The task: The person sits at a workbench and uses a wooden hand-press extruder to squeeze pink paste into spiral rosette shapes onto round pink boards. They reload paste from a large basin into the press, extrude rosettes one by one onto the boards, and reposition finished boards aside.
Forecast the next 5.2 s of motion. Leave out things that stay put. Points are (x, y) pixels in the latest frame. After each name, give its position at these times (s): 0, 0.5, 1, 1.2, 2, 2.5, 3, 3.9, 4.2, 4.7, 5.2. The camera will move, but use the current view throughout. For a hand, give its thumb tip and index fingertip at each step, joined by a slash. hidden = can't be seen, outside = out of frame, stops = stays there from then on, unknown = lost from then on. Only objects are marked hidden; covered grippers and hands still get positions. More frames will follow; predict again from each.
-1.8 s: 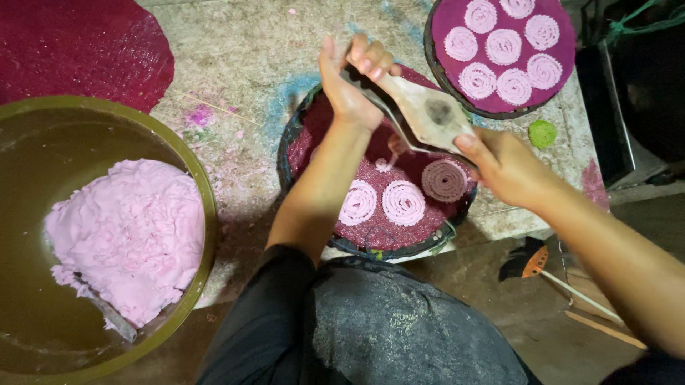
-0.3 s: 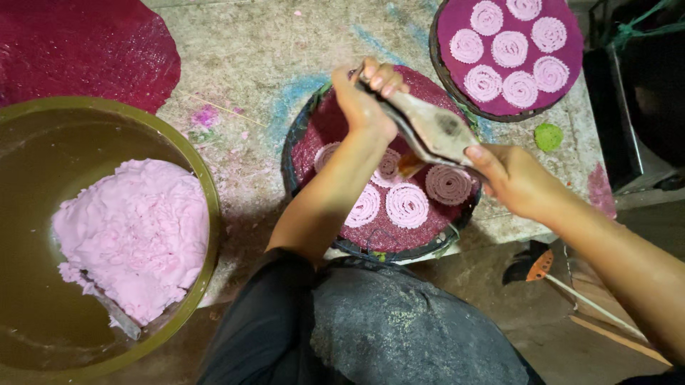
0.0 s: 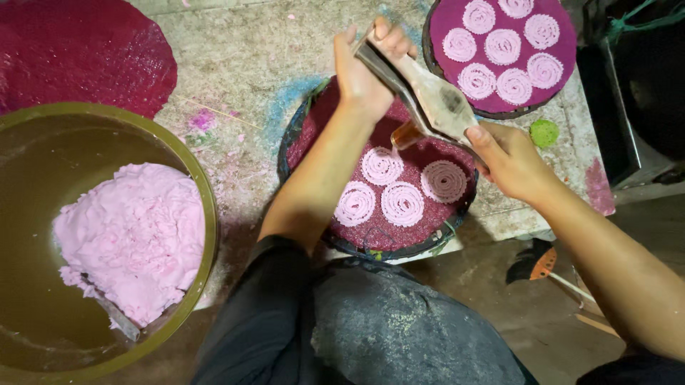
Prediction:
wooden hand-press extruder: (437, 105) (438, 97) (465, 118) (498, 131) (521, 142) (455, 170) outside (147, 234) (88, 257) (4, 303) (21, 301)
narrow dark paste spatula: (113, 310) (113, 310) (113, 310) (113, 310) (113, 310) (113, 310) (113, 310) (113, 310) (113, 310) (113, 310) (158, 275)
left hand: (352, 23)/(380, 37) (400, 123)/(409, 98) (363, 145)/(367, 130) (359, 149)/(368, 136) (346, 171)/(355, 141) (381, 218)/(394, 175) outside/(222, 371) (171, 264)/(171, 243) (118, 269)/(96, 256) (33, 280)/outside (43, 279)/(2, 282)
right hand: (471, 129)/(467, 151) (466, 121)/(468, 148) (497, 160)/(466, 176) (523, 186)/(480, 189) (540, 188)/(493, 189) (466, 230)/(464, 227) outside/(262, 355) (155, 244)/(83, 222) (165, 224)/(115, 238) (161, 218)/(126, 214) (175, 252)/(181, 245)

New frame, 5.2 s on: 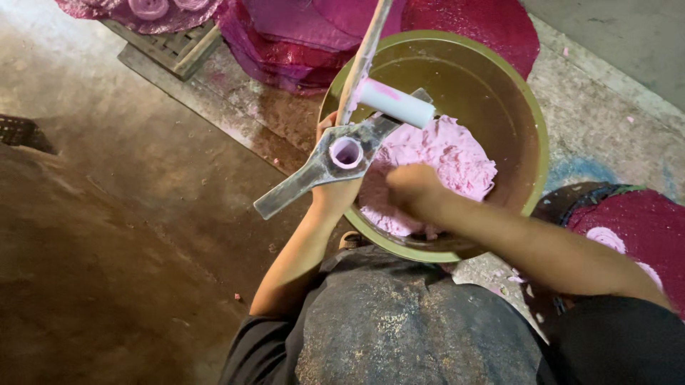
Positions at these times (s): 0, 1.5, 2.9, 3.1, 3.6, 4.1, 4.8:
wooden hand-press extruder: (347, 145) (403, 152) (404, 137) (387, 145) (390, 137) (438, 152) (399, 178)
narrow dark paste spatula: (387, 201) (437, 167) (431, 141) (420, 157) (412, 148) (449, 187) (449, 187)
left hand: (372, 144)/(357, 125) (410, 177)/(411, 136) (412, 153)/(412, 109) (402, 163)/(396, 132) (384, 148)/(391, 112) (410, 193)/(428, 164) (396, 202)/(406, 177)
right hand: (393, 194)/(397, 192) (461, 184)/(453, 170) (454, 167)/(451, 161) (448, 178)/(436, 160) (438, 176)/(431, 156) (492, 142)/(517, 80) (419, 208)/(440, 161)

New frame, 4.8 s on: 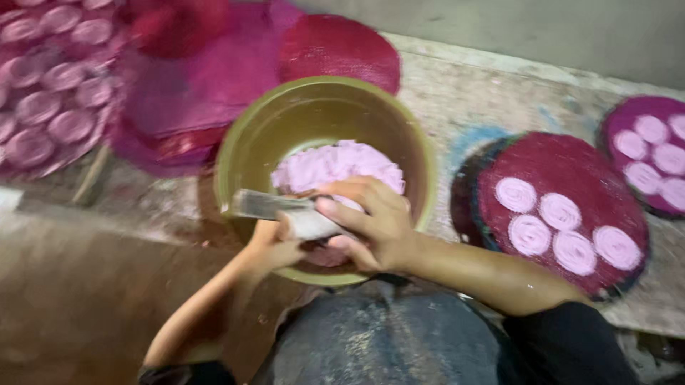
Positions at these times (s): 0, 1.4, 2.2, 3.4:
wooden hand-press extruder: (310, 216) (674, 235) (570, 202) (565, 192)
round board with dark red mat: (557, 217) (529, 214) (554, 211) (554, 211)
left hand: (329, 234)/(329, 208) (450, 232)/(433, 209) (502, 148)/(511, 133) (484, 118)/(503, 120)
right hand: (324, 240)/(314, 197) (661, 301)/(632, 261) (616, 219)/(579, 252) (612, 215)/(590, 262)

